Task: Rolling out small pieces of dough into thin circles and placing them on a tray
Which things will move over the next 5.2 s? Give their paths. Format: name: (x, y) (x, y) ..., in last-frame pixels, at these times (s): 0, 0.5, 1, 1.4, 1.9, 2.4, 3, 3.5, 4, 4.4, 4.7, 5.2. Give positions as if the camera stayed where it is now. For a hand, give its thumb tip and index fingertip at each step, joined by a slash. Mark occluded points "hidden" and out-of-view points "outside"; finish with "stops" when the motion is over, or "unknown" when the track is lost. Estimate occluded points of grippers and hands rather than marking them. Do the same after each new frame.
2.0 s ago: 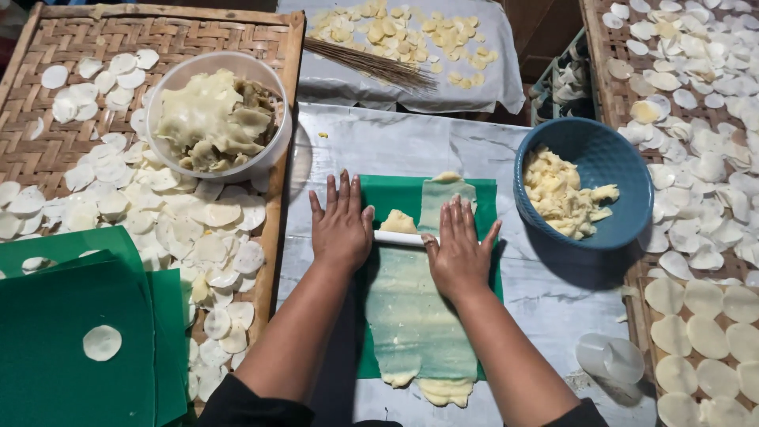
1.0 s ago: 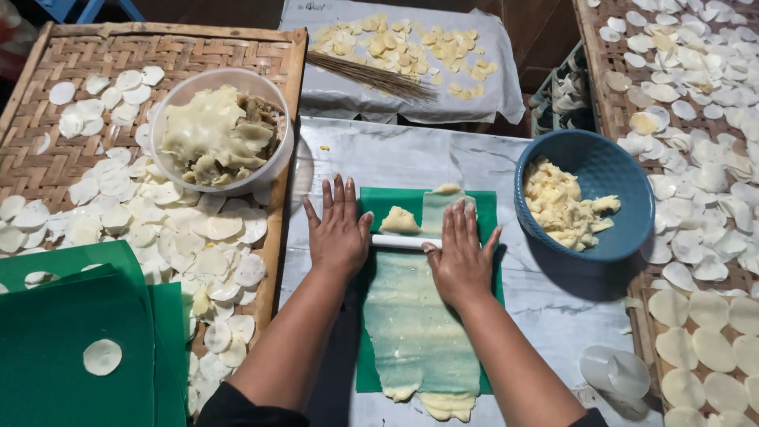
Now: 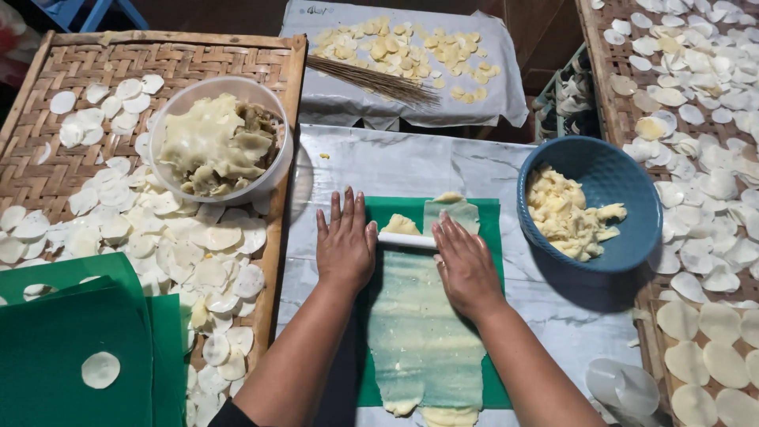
white rolling pin: (409, 241) (410, 236) (404, 233) (399, 215) (399, 219) (401, 222) (401, 222) (401, 222) (401, 222) (401, 222) (401, 222) (395, 229)
flat strip of dough: (449, 418) (449, 418) (449, 418) (449, 418) (449, 418) (449, 418) (443, 416) (383, 402) (377, 373) (378, 353) (381, 350) (379, 399)
left hand: (375, 221)/(360, 192) (379, 218)/(361, 189) (362, 262)/(340, 232) (365, 265)/(352, 236) (363, 267)/(352, 236) (348, 401)/(342, 381) (362, 406)/(351, 381) (346, 397)/(365, 372) (365, 371)/(365, 362) (367, 343)/(367, 331) (368, 340)/(363, 328) (318, 327)/(315, 298)
right hand: (439, 255)/(431, 222) (420, 263)/(439, 221) (402, 248)/(418, 208) (371, 203)/(378, 173) (456, 245)/(470, 208) (531, 386)/(532, 369) outside (401, 423)/(396, 413) (400, 391)/(385, 379) (421, 362)/(415, 335) (438, 270)/(431, 247) (448, 246)/(445, 232)

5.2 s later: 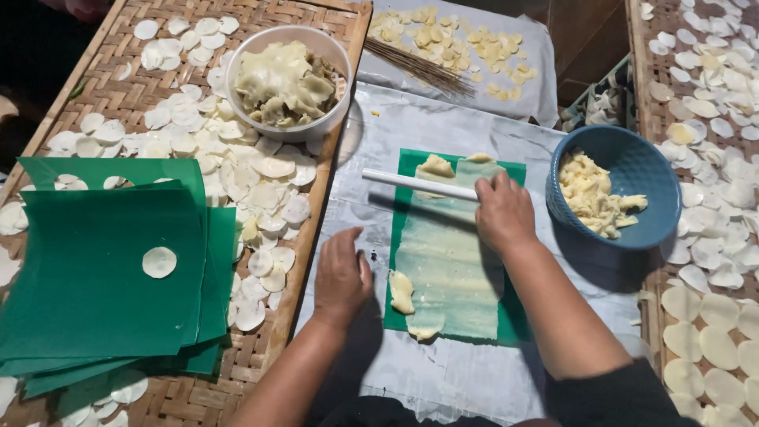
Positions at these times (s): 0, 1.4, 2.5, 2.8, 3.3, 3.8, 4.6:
white rolling pin: (434, 187) (430, 307) (430, 268) (434, 274) (436, 270) (453, 169) (459, 169)
left hand: (360, 256)/(363, 229) (386, 293)/(372, 259) (397, 228)/(381, 199) (392, 255)/(381, 222) (412, 191)/(406, 173) (417, 150)/(412, 137) (427, 147)/(417, 127)
right hand: (480, 211)/(480, 197) (438, 318)/(455, 279) (432, 257)/(455, 227) (431, 296)/(451, 258) (450, 281)/(447, 264) (472, 188)/(465, 164) (461, 172)/(486, 142)

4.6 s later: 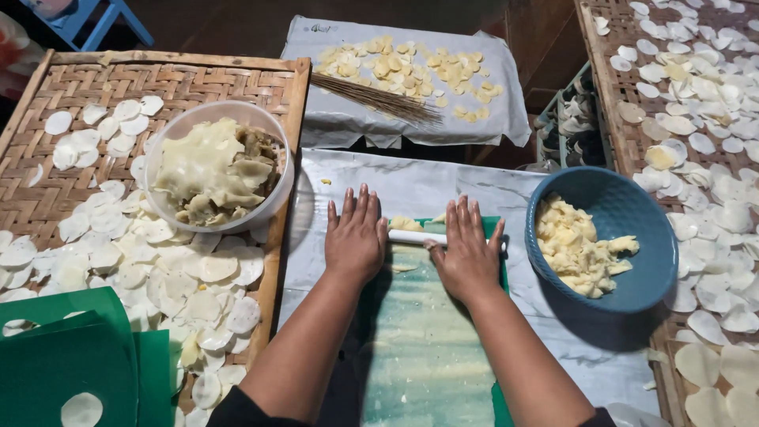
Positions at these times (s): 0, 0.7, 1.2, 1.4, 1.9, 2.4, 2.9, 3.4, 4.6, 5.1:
white rolling pin: (425, 240) (417, 220) (427, 219) (428, 223) (429, 226) (430, 232) (435, 235) (456, 293) (413, 322) (408, 327)
small lump of dough: (406, 224) (406, 224) (411, 209) (410, 216) (408, 212) (408, 212) (362, 230) (373, 307) stops
left hand: (387, 221)/(373, 196) (381, 181)/(362, 159) (402, 213)/(404, 204) (409, 220)/(407, 204) (409, 208)/(408, 202) (403, 215)/(405, 199) (368, 230)/(360, 224) (375, 318)/(362, 316) (353, 321)/(351, 309) (355, 293)/(346, 262)
right hand: (427, 242)/(451, 205) (426, 193)/(448, 168) (450, 231)/(448, 217) (451, 236)/(450, 221) (455, 237)/(450, 222) (449, 248)/(451, 234) (465, 287)/(467, 265) (490, 356)/(489, 333) (461, 358)/(451, 332) (434, 344)/(424, 319)

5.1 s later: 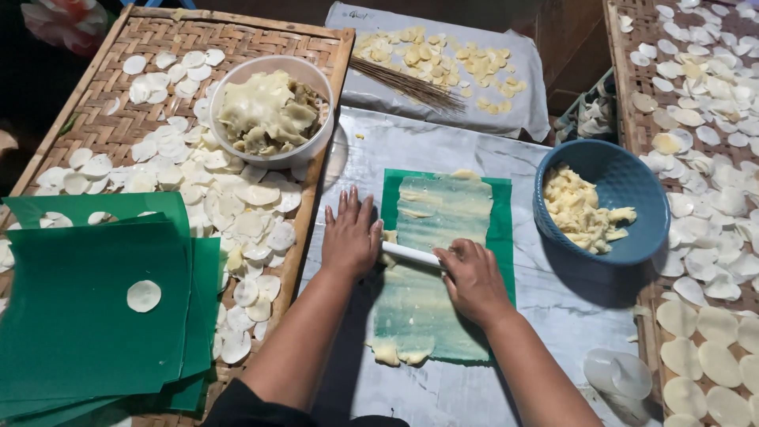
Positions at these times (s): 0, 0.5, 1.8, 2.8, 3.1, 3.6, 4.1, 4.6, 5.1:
white rolling pin: (421, 257) (422, 264) (508, 319) (417, 277) (413, 284) (414, 259) (416, 242) (418, 232) (418, 250)
left hand: (377, 222)/(372, 196) (374, 236)/(359, 209) (418, 401)/(437, 377) (375, 244)/(367, 217) (369, 258)/(363, 228) (371, 229)/(364, 200) (374, 209)/(366, 182) (380, 200)/(373, 175) (372, 230)/(363, 201)
right hand: (443, 276)/(436, 252) (440, 282)/(439, 255) (508, 383)/(518, 373) (424, 294)/(436, 261) (419, 305)/(439, 268) (414, 270)/(430, 237) (410, 253)/(435, 220) (412, 239)/(436, 209) (426, 272)/(429, 244)

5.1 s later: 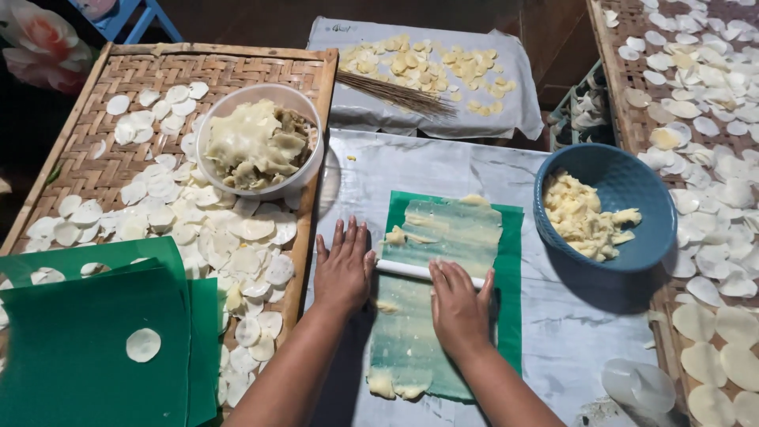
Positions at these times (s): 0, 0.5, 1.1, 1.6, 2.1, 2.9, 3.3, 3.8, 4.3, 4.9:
white rolling pin: (421, 273) (419, 245) (417, 242) (419, 227) (421, 213) (412, 203) (404, 195) (412, 249) (411, 279) (411, 313)
left hand: (372, 256)/(361, 227) (377, 222)/(371, 197) (379, 211)/(366, 185) (379, 198)/(364, 172) (381, 184)/(367, 161) (379, 168)/(360, 148) (368, 187)/(352, 165) (384, 222)/(369, 198) (379, 262)/(370, 230) (372, 287)/(361, 254)
right hand: (431, 296)/(431, 266) (430, 259)/(428, 233) (420, 248)/(433, 212) (423, 226)/(438, 195) (417, 216)/(439, 185) (420, 195)/(433, 172) (456, 200)/(454, 188) (435, 254)/(438, 230) (429, 283)/(440, 249) (441, 332)/(433, 300)

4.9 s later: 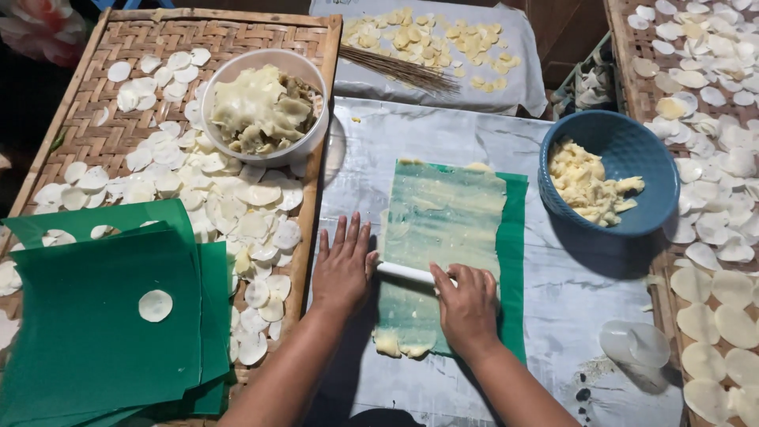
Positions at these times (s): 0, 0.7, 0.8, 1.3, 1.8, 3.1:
white rolling pin: (412, 274) (407, 254) (408, 256) (412, 228) (410, 269) (410, 372)
left hand: (374, 250)/(363, 220) (383, 216)/(368, 188) (379, 221)/(366, 190) (390, 192)/(373, 165) (378, 229)/(364, 201) (373, 366)/(359, 328)
right hand: (441, 292)/(433, 261) (423, 252)/(443, 218) (419, 266)/(439, 229) (417, 219)/(441, 183) (431, 259)/(445, 225) (439, 406)/(437, 365)

